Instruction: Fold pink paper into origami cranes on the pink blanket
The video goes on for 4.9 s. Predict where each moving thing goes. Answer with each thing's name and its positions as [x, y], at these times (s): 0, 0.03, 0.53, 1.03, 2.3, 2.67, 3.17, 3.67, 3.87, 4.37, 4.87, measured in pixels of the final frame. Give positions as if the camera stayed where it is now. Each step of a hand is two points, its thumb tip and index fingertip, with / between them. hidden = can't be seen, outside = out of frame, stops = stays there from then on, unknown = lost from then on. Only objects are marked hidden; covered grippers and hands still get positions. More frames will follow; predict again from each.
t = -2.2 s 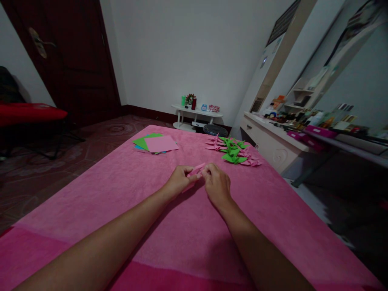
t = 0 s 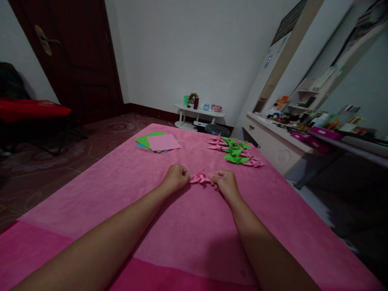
pink origami crane: [201, 179] [201, 179] [200, 179] [202, 175] [203, 169] [205, 173] [203, 175] [205, 171] stops
left hand: [193, 177]/[189, 181] [192, 177]/[189, 181] [191, 178]/[187, 178] [194, 171]/[188, 178] [197, 166]/[195, 161] [202, 174]/[200, 178] [199, 173]/[198, 178] [200, 171]/[204, 172] [199, 170]/[202, 171] [198, 169]/[198, 174] [198, 168]/[194, 174]
right hand: [210, 176]/[212, 181] [210, 176]/[212, 181] [210, 178]/[214, 182] [210, 175]/[214, 181] [212, 170]/[215, 166] [212, 168]/[214, 165] [211, 170]/[215, 172] [208, 170]/[212, 171] [209, 169]/[213, 170] [213, 166]/[216, 169] [214, 167]/[217, 170]

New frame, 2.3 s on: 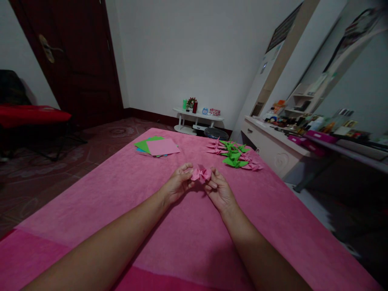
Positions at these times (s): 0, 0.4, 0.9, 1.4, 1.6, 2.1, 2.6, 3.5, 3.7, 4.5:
pink origami crane: [201, 174] [203, 178] [201, 180] [203, 176] [202, 175] [202, 176] [202, 176] [205, 174] [218, 166] [236, 167]
left hand: [195, 171]/[194, 166] [201, 179]/[199, 183] [197, 178]/[197, 183] [198, 176]/[202, 177] [198, 175]/[201, 176] [196, 174]/[197, 179] [196, 173]/[193, 179] [197, 173]/[195, 169] unknown
right hand: [210, 174]/[213, 171] [210, 173]/[213, 170] [209, 175]/[213, 177] [206, 174]/[210, 176] [207, 174]/[212, 174] [211, 171]/[214, 174] [212, 172]/[216, 174] [215, 172]/[218, 173] [230, 166]/[232, 168] [246, 167]/[247, 165]

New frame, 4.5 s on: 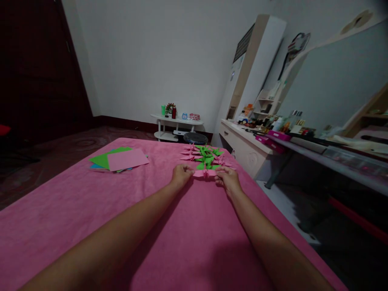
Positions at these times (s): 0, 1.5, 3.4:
pink origami crane: [205, 173] [224, 176] [225, 176]
left hand: [195, 171]/[193, 171] [213, 177]/[214, 177] [118, 172]/[122, 163]
right hand: [216, 172]/[217, 170] [234, 177]/[231, 174] [139, 212]/[135, 209]

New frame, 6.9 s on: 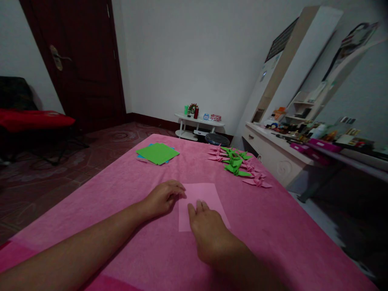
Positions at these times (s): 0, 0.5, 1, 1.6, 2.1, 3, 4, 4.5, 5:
pink paper sheet: [201, 204] [202, 201] [206, 188] [197, 180] [193, 220] [187, 208] [190, 192] stops
left hand: [177, 195]/[187, 197] [176, 196]/[188, 197] [185, 198]/[190, 185] [175, 180]/[181, 180] [178, 226]/[174, 227] [168, 210]/[161, 214] [177, 188]/[165, 195] [174, 183]/[169, 193] [172, 184]/[165, 196]
right hand: [202, 241]/[190, 207] [199, 224]/[189, 212] [213, 189]/[215, 189] [215, 186]/[213, 177] [218, 230]/[209, 232] [204, 207]/[210, 202] [206, 188]/[213, 189] [209, 188]/[205, 188] [207, 191]/[207, 202]

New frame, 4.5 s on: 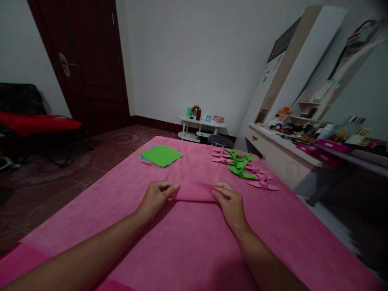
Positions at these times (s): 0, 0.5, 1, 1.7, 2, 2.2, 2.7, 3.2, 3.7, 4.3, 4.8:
pink paper sheet: [194, 192] [193, 194] [195, 194] [196, 195] [196, 196] [196, 196] [199, 196] [197, 194] [196, 195] [196, 196] [195, 207]
left hand: [179, 185]/[174, 196] [176, 186]/[170, 199] [178, 189]/[172, 197] [179, 189]/[175, 196] [179, 189]/[176, 197] [179, 189]/[175, 198] [179, 189]/[176, 197] [177, 187]/[177, 190] [178, 188]/[175, 190] [177, 187]/[173, 191] [177, 198]/[181, 196]
right hand: [214, 191]/[210, 191] [212, 194]/[212, 205] [216, 191]/[217, 197] [216, 190]/[220, 196] [216, 190]/[220, 194] [216, 190]/[220, 193] [216, 190]/[223, 184] [216, 190]/[222, 187] [216, 190]/[221, 188] [215, 191]/[220, 188] [210, 203]/[212, 194]

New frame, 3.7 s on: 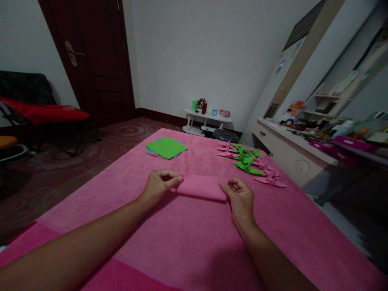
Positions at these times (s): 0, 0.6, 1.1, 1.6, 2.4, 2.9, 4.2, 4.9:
pink paper sheet: [202, 187] [201, 188] [200, 199] [206, 199] [217, 195] [209, 199] [201, 200] [197, 207]
left hand: [183, 179]/[180, 182] [183, 178]/[178, 182] [182, 190]/[186, 187] [194, 201]/[195, 207] unknown
right hand: [222, 183]/[227, 182] [221, 184]/[226, 181] [215, 196]/[217, 187] [215, 197]/[217, 187] [190, 197]/[190, 185] [164, 200]/[178, 174] [226, 195]/[224, 203] [206, 206]/[198, 185]

